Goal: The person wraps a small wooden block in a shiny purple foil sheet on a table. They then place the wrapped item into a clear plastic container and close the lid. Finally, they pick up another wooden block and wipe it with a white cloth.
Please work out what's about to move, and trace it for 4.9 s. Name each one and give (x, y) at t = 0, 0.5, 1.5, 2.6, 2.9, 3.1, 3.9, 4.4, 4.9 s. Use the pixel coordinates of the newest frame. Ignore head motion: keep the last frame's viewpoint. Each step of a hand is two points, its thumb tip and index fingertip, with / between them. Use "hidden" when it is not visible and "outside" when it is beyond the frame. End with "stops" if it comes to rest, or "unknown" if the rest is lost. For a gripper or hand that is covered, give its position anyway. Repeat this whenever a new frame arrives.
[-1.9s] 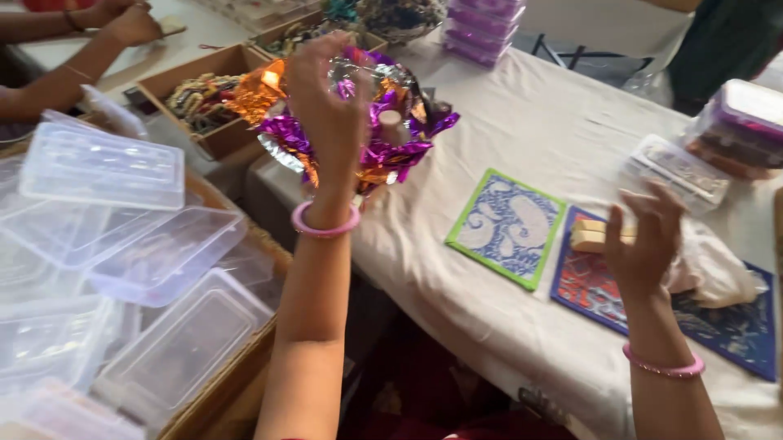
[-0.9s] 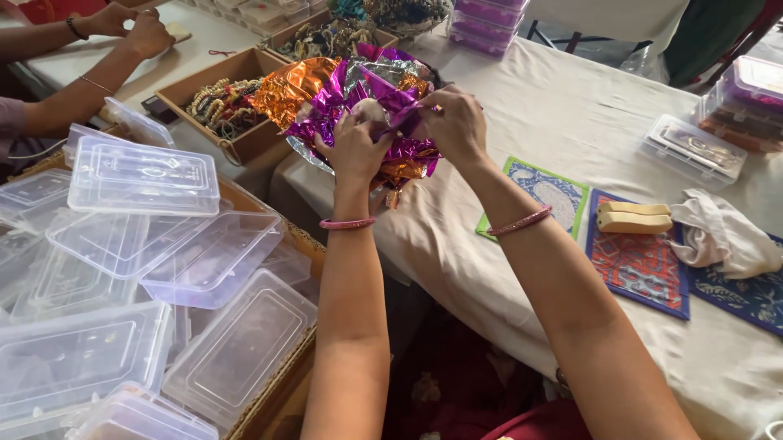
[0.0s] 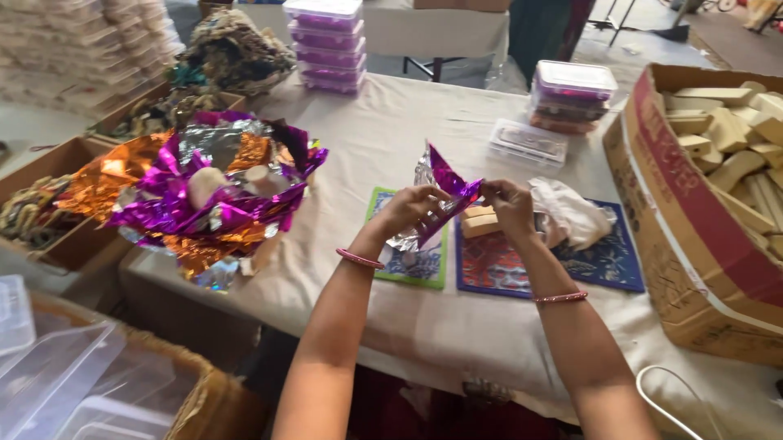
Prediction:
purple foil sheet: (438, 198) (443, 192) (463, 235) (463, 232) (461, 223) (462, 224) (463, 221) (456, 212) (462, 221)
pair of small wooden blocks: (481, 221) (502, 204) (450, 212) (449, 236) (441, 234) (446, 232) (444, 228) hidden hidden
left hand: (440, 203)/(450, 201) (449, 246)/(444, 196) (435, 248)/(421, 192) (444, 253)/(447, 222) (445, 254)/(447, 222) (444, 258)/(447, 219) (443, 238)/(446, 220) (435, 230)/(447, 210) (434, 227)/(430, 218)
right hand: (483, 189)/(481, 183) (507, 223)/(505, 195) (456, 232)/(469, 194) (468, 203)/(479, 192) (454, 288)/(467, 251) (456, 292)/(459, 260) (447, 293)/(450, 262) (458, 227)/(461, 217) (481, 250)/(487, 236)

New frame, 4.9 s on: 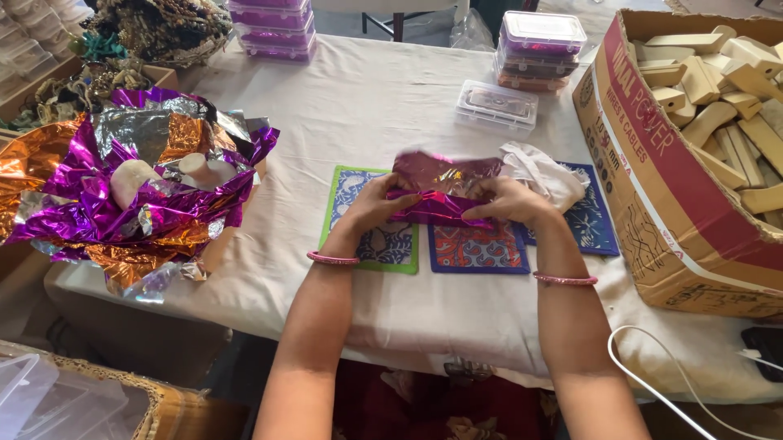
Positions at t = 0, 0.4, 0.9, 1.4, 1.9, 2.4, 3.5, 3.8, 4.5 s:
left hand: (416, 201)/(411, 192) (416, 187)/(411, 186) (417, 187)/(417, 190) (437, 192)/(433, 188) (437, 188)/(433, 183) (440, 188)/(433, 187) (445, 219)/(444, 187) (442, 226)/(437, 193) (451, 204)/(436, 190)
right hand: (468, 220)/(472, 206) (473, 200)/(473, 193) (473, 206)/(472, 199) (472, 205)/(472, 199) (435, 230)/(443, 189) (459, 221)/(453, 203) (464, 195)/(462, 194) (479, 181)/(471, 193) (471, 193)/(465, 191)

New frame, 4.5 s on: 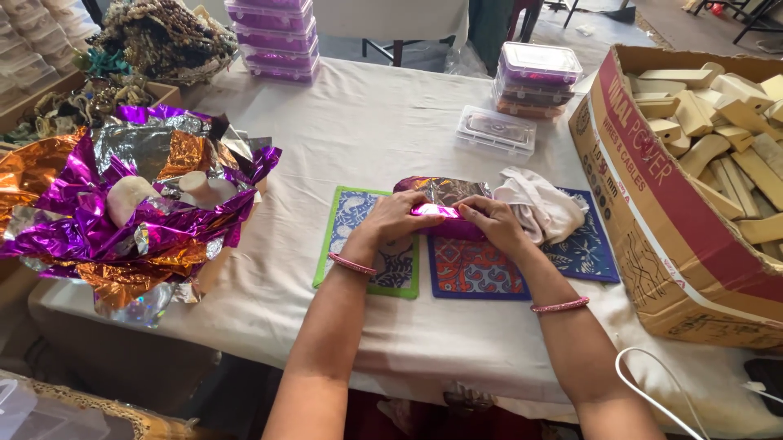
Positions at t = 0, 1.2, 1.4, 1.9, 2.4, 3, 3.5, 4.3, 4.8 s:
purple foil sheet: (443, 210) (446, 214) (446, 218) (448, 219) (441, 221) (440, 228) (434, 221) (469, 222) (471, 221)
left hand: (441, 219)/(427, 206) (429, 201)/(423, 200) (430, 206)/(425, 203) (432, 207)/(426, 206) (433, 196)/(409, 165) (432, 216)/(431, 213) (428, 215)/(407, 208) (451, 230)/(448, 211) (453, 231)/(448, 210)
right hand: (462, 209)/(456, 207) (467, 201)/(476, 195) (470, 192)/(479, 176) (462, 213)/(474, 202) (460, 218)/(464, 194) (464, 221)/(456, 216) (454, 237)/(456, 213) (499, 149)/(514, 120) (493, 158)/(498, 143)

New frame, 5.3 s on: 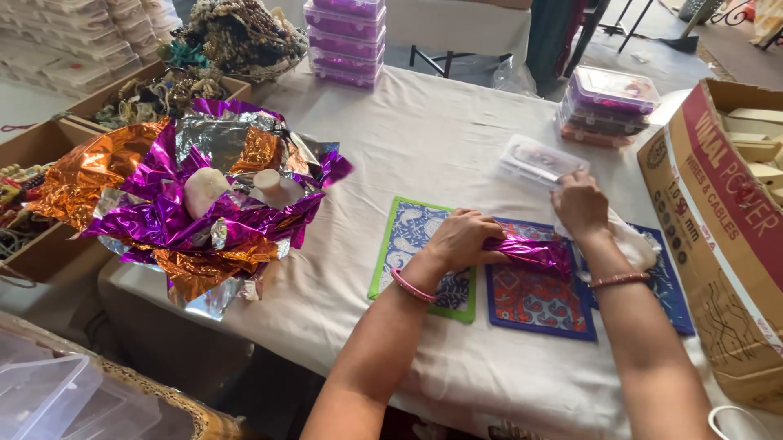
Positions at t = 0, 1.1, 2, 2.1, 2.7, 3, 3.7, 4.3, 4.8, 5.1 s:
purple foil sheet: (529, 251) (523, 213) (523, 226) (521, 227) (513, 224) (517, 221) (512, 231) (511, 228) (511, 231) (522, 233)
clear plastic container: (542, 164) (523, 223) (523, 223) (523, 223) (523, 223) (523, 223) (523, 223) (517, 226) (520, 227) (530, 225)
left hand: (505, 259)/(502, 239) (516, 225)/(511, 202) (516, 234)/(505, 216) (514, 238)/(493, 226) (492, 222)/(492, 212) (493, 233)/(496, 217) (490, 217)/(487, 213) (488, 214)/(480, 217) (487, 221)/(483, 220) (507, 236)/(487, 220)
right hand: (552, 191)/(562, 183) (536, 231)/(540, 202) (537, 236)/(532, 216) (537, 236)/(532, 219) (536, 230)/(546, 217) (539, 225)/(545, 214) (539, 220)/(544, 221) (535, 218)/(542, 217) (546, 224)/(556, 228) (543, 242)/(557, 213)

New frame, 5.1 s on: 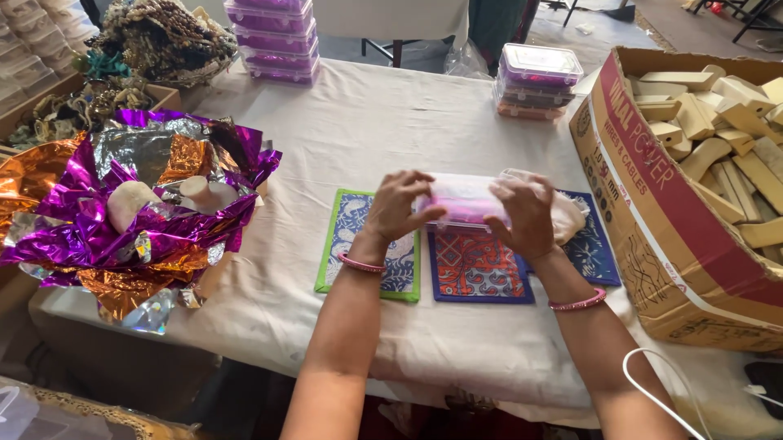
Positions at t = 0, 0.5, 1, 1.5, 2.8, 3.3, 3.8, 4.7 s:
purple foil sheet: (462, 210) (456, 207) (475, 156) hidden hidden hidden hidden hidden
clear plastic container: (464, 202) (460, 201) (478, 154) (539, 51) hidden (578, 45) stops
left hand: (448, 214)/(430, 201) (444, 234)/(439, 202) (461, 226)/(457, 190) (460, 256)/(451, 232) (429, 176)/(421, 171) (449, 198)/(435, 191) (489, 224)/(478, 217) (494, 229)/(486, 219)
right hand: (482, 217)/(493, 188) (456, 241)/(453, 204) (492, 175)/(485, 156) (548, 65)/(550, 57) unknown

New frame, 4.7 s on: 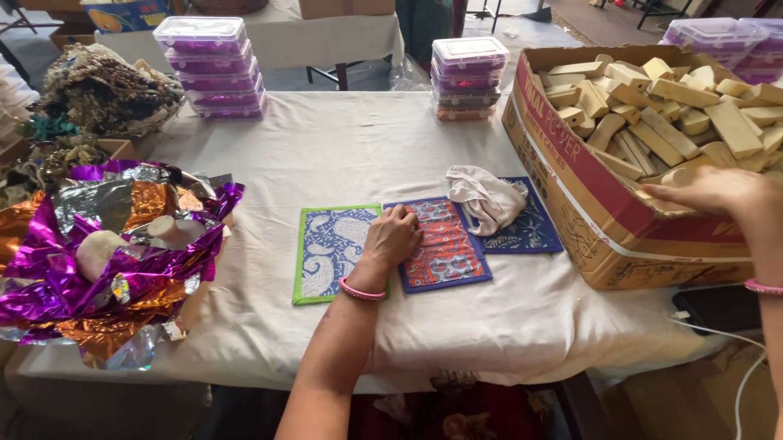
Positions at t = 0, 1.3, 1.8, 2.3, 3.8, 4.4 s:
white cloth: (486, 198) (486, 198) (486, 198) (474, 194) (369, 201) (382, 206)
pale wooden block: hidden (676, 187) (539, 176) (404, 204) hidden hidden
pale wooden block: hidden hidden (556, 148) (422, 236) hidden hidden
left hand: (421, 233)/(413, 225) (422, 233)/(414, 226) (421, 209)/(410, 214) (413, 210)/(404, 190) (389, 196)/(403, 186) (400, 206)/(412, 191)
right hand: (647, 192)/(690, 196) (659, 197)/(660, 183) (540, 191)/(541, 173) (453, 196)/(470, 175) (377, 223)/(373, 198) (389, 221)/(389, 191)

